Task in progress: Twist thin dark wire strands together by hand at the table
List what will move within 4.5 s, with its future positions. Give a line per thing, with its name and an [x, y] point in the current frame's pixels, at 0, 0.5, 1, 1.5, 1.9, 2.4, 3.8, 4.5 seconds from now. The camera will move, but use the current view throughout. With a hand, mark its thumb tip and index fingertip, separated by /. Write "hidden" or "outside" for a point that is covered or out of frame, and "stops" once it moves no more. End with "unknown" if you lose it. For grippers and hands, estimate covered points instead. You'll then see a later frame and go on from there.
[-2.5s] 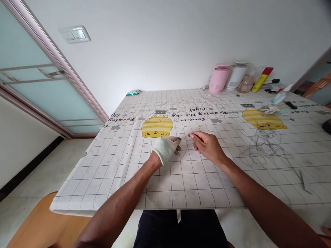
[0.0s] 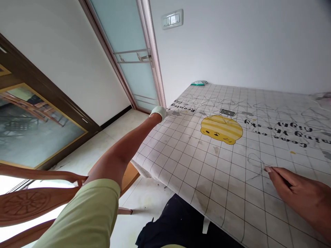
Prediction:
thin dark wire strand: [255, 164] [261, 162] [261, 163] [261, 154] [255, 145] [274, 145] [268, 143] [269, 147]
left hand: [169, 116]/[167, 116] [182, 112]/[181, 114] [248, 152]/[243, 153] [250, 142]/[251, 144] [254, 146]/[245, 144] [268, 140]/[265, 146] [264, 141]/[250, 142] [265, 146]/[259, 150]

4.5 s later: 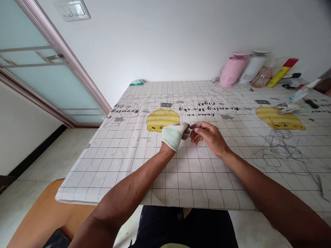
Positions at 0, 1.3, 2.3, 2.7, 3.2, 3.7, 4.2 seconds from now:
thin dark wire strand: [190, 127] [194, 130] [191, 131] [192, 133] [196, 128] [198, 128] [194, 130]
left hand: [190, 126]/[186, 131] [191, 122]/[194, 126] [191, 121]/[191, 128] [193, 130]/[194, 137] [193, 130]/[194, 124] [194, 137]/[195, 137] [185, 138]/[186, 142]
right hand: [194, 129]/[191, 130] [196, 133]/[202, 138] [190, 138]/[197, 141] [190, 137]/[194, 141] [197, 128]/[197, 132] [199, 124]/[199, 129] [197, 125]/[197, 130]

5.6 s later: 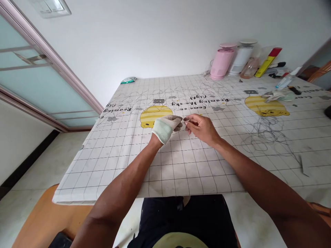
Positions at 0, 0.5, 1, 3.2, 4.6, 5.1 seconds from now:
left hand: [180, 120]/[184, 121] [178, 109]/[182, 121] [183, 118]/[182, 123] unknown

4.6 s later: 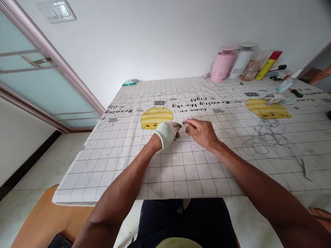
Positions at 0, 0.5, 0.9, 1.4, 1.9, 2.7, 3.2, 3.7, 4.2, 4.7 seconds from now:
thin dark wire strand: [182, 125] [185, 123] [185, 124] [186, 120] [188, 120] [188, 123] [186, 126] [185, 125] [184, 119] [184, 135]
left hand: [179, 128]/[184, 130] [183, 124]/[183, 131] [183, 127]/[186, 130] [179, 119]/[183, 125] [181, 122]/[183, 126] unknown
right hand: [187, 125]/[182, 127] [187, 120]/[187, 124] [187, 125]/[186, 126] [189, 120]/[191, 124] [195, 116]/[195, 119] [191, 119]/[193, 123] [185, 125]/[187, 127] [187, 125]/[189, 126] [192, 121]/[191, 124] [170, 120]/[174, 121]

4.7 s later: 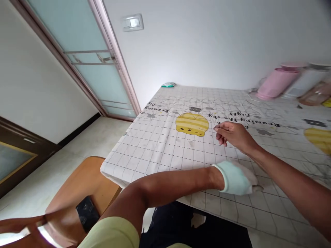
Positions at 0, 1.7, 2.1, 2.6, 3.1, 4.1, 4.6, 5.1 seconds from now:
thin dark wire strand: [222, 148] [214, 141] [297, 156] [273, 162] [267, 175] [250, 154] [243, 152] [242, 152]
left hand: [261, 191]/[247, 190] [248, 181]/[252, 183] [241, 158]/[236, 161] [240, 159]/[234, 162] [242, 162]/[234, 166] [240, 152]/[245, 156] [238, 153]/[239, 162] unknown
right hand: [212, 129]/[215, 131] [189, 121]/[194, 122] outside outside/[313, 162] [301, 193]/[296, 192] [257, 154]/[255, 160] [247, 151]/[243, 151] [246, 151]/[244, 151]

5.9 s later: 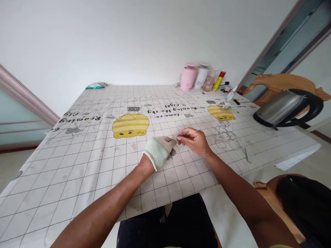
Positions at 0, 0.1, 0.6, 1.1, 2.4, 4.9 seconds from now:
thin dark wire strand: [177, 140] [177, 140] [175, 136] [174, 137] [172, 136] [171, 134]
left hand: [175, 141]/[177, 147] [176, 140]/[177, 146] [176, 137]/[180, 142] [169, 134]/[172, 137] [169, 133]/[170, 134] [164, 126]/[166, 129]
right hand: [177, 138]/[178, 137] [176, 137]/[178, 138] [177, 135]/[176, 131] [177, 137]/[178, 146] [178, 134]/[175, 137] [179, 134]/[177, 141]

